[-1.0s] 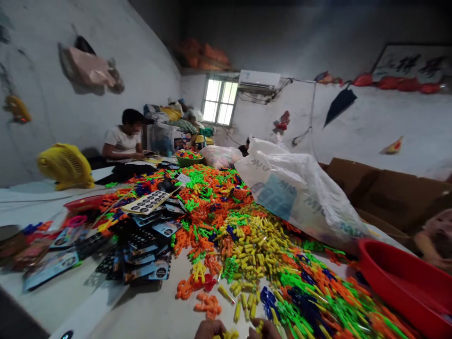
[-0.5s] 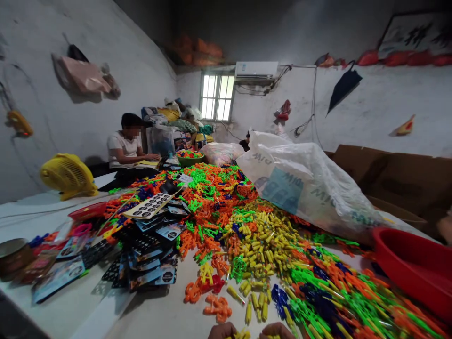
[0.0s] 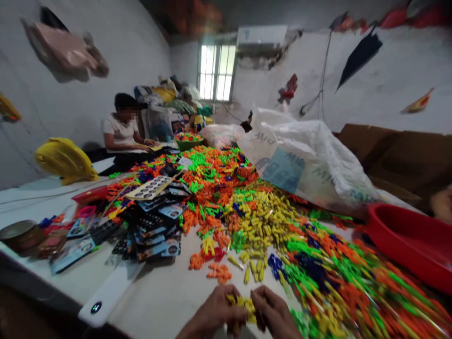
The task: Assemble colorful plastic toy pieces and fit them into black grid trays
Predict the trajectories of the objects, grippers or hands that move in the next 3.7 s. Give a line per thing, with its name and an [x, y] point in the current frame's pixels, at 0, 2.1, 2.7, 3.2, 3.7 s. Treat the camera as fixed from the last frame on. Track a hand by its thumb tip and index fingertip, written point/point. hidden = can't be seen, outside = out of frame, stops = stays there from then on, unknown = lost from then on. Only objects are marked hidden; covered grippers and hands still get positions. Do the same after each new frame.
orange plastic toy figure: [220, 273] hidden [210, 277] [221, 275] [235, 283]
yellow plastic peg: hidden hidden hidden [230, 279] [243, 289]

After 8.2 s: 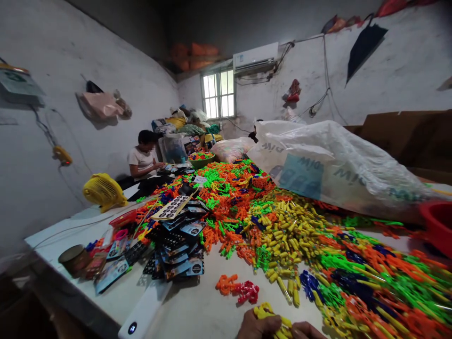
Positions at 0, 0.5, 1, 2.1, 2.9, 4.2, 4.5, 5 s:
yellow plastic toy figure: [272, 320] [275, 309] [285, 319] hidden hidden hidden hidden hidden
red plastic toy figure: [246, 292] [246, 292] [246, 292] [259, 267] [285, 317] [282, 315] [335, 290] [335, 290]
orange plastic toy figure: [227, 284] [227, 284] [227, 284] [227, 284] [227, 284] [227, 284] [234, 279] [235, 273]
left hand: [280, 315]/[271, 313] [280, 303]/[278, 308] [289, 310]/[289, 315] [257, 279]/[263, 268] [281, 308]/[278, 304] [290, 313]/[283, 316] [254, 286]/[254, 278] [241, 280]/[243, 277]

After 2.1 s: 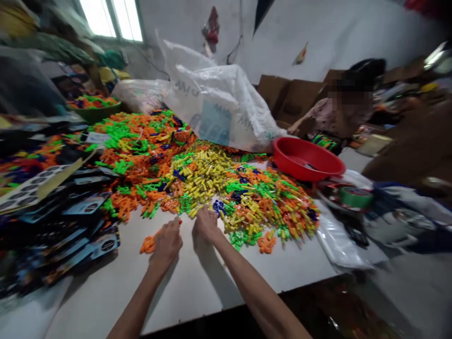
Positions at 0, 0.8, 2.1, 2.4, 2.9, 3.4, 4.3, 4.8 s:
red plastic toy figure: [177, 223] [191, 256] [185, 260] [223, 219] [223, 219] [223, 219] [223, 219] hidden
orange plastic toy figure: [148, 245] [148, 245] [148, 245] [152, 246] [155, 240] [181, 267] [193, 269] hidden
yellow plastic peg: hidden hidden hidden hidden [205, 231] [189, 255] [200, 263] hidden
left hand: [176, 234]/[181, 222] [192, 248]/[190, 246] [198, 248]/[194, 253] [172, 242]/[172, 235] [159, 243]/[162, 239] [185, 263]/[190, 248] [199, 268]/[206, 249] unknown

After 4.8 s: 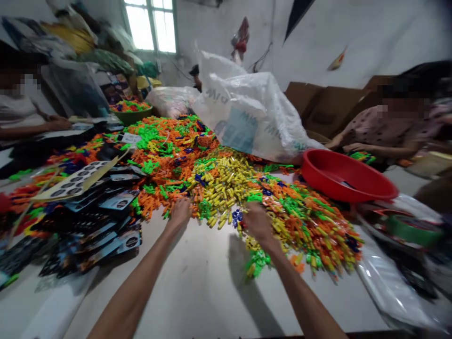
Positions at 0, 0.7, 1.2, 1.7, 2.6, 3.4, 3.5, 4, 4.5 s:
orange plastic toy figure: hidden [201, 249] [209, 280] [217, 289] [220, 293] hidden hidden hidden hidden
yellow plastic peg: hidden [215, 239] [226, 272] [226, 280] [227, 285] hidden hidden hidden hidden
green plastic toy figure: hidden [200, 213] [200, 213] [200, 213] [200, 213] [200, 213] [200, 213] [196, 213] [214, 269]
yellow plastic peg: hidden hidden [221, 232] [221, 232] [221, 232] [221, 232] [217, 232] [224, 231] [222, 264]
right hand: [248, 213]/[245, 208] [207, 243]/[211, 237] [226, 272]/[224, 265] [230, 281]/[227, 272] [228, 277]/[225, 262] [243, 222]/[241, 219] [226, 231]/[220, 230] [221, 234]/[221, 236] [225, 263]/[225, 267]

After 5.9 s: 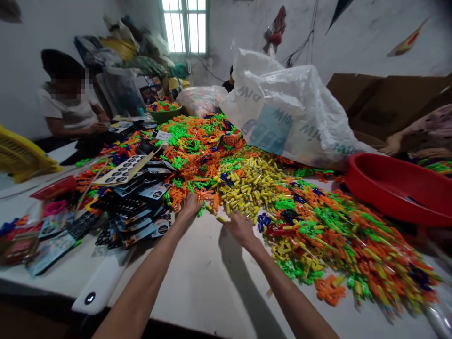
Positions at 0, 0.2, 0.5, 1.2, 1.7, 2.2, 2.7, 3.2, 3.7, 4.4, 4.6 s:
orange plastic toy figure: hidden [199, 213] [213, 231] [229, 258] [230, 261] [232, 259] [260, 228] stops
yellow plastic peg: [222, 220] [220, 218] [234, 242] [243, 269] [242, 268] [245, 268] hidden hidden hidden hidden hidden
green plastic toy figure: hidden hidden [189, 224] [189, 224] [189, 224] [189, 224] [198, 221] [209, 248] [241, 247] [245, 272] [242, 272]
yellow plastic peg: hidden hidden hidden hidden hidden hidden hidden hidden [253, 238] [255, 272] [251, 271]
left hand: [201, 204]/[200, 203] [202, 209]/[199, 205] [216, 227]/[211, 220] [234, 256]/[225, 253] [233, 259]/[226, 256] [237, 253]/[229, 249] [197, 224]/[201, 221] [210, 242]/[210, 239] [228, 243]/[224, 236] [246, 256]/[239, 249] [241, 258]/[235, 250]
right hand: [233, 220]/[229, 220] [226, 221]/[223, 218] [237, 244]/[236, 246] [248, 274]/[244, 271] [247, 274]/[245, 267] [248, 272]/[251, 270] [272, 230]/[271, 226] [241, 226]/[233, 223] [248, 236]/[245, 239] [255, 273]/[254, 269] [255, 272]/[253, 266]

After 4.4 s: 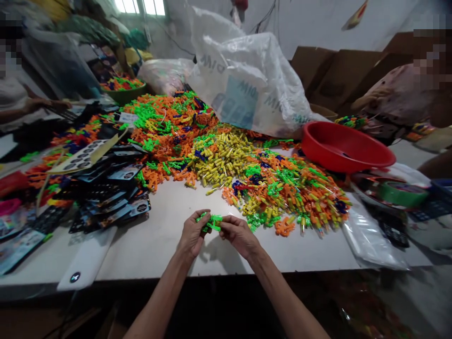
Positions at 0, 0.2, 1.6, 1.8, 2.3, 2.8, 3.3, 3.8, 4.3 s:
green plastic toy figure: [210, 223] [208, 224] [211, 211] [246, 178] hidden hidden hidden hidden hidden
yellow plastic peg: [221, 224] [219, 224] [224, 211] hidden hidden hidden hidden hidden hidden
orange plastic toy figure: [189, 179] [189, 179] [189, 179] [189, 179] [185, 180] [184, 211] [192, 219] [193, 218] [212, 210]
yellow plastic peg: hidden hidden hidden hidden hidden [195, 207] [199, 219] [201, 217] hidden
yellow plastic peg: hidden hidden hidden hidden [190, 200] [191, 206] [189, 210] [190, 208] [190, 204]
left hand: [213, 214]/[209, 212] [209, 215]/[206, 213] [201, 208]/[200, 206] [191, 192]/[190, 191] [189, 186]/[187, 179] [186, 205]/[184, 206] [194, 210]/[194, 213] [194, 210]/[195, 214] [215, 207]/[216, 209]
right hand: [220, 224]/[221, 223] [221, 223]/[220, 221] [217, 211]/[219, 213] [243, 182]/[245, 182] [212, 196]/[209, 199] [200, 209]/[201, 214] [202, 218]/[202, 220] [202, 215]/[207, 219] [218, 208]/[221, 208]

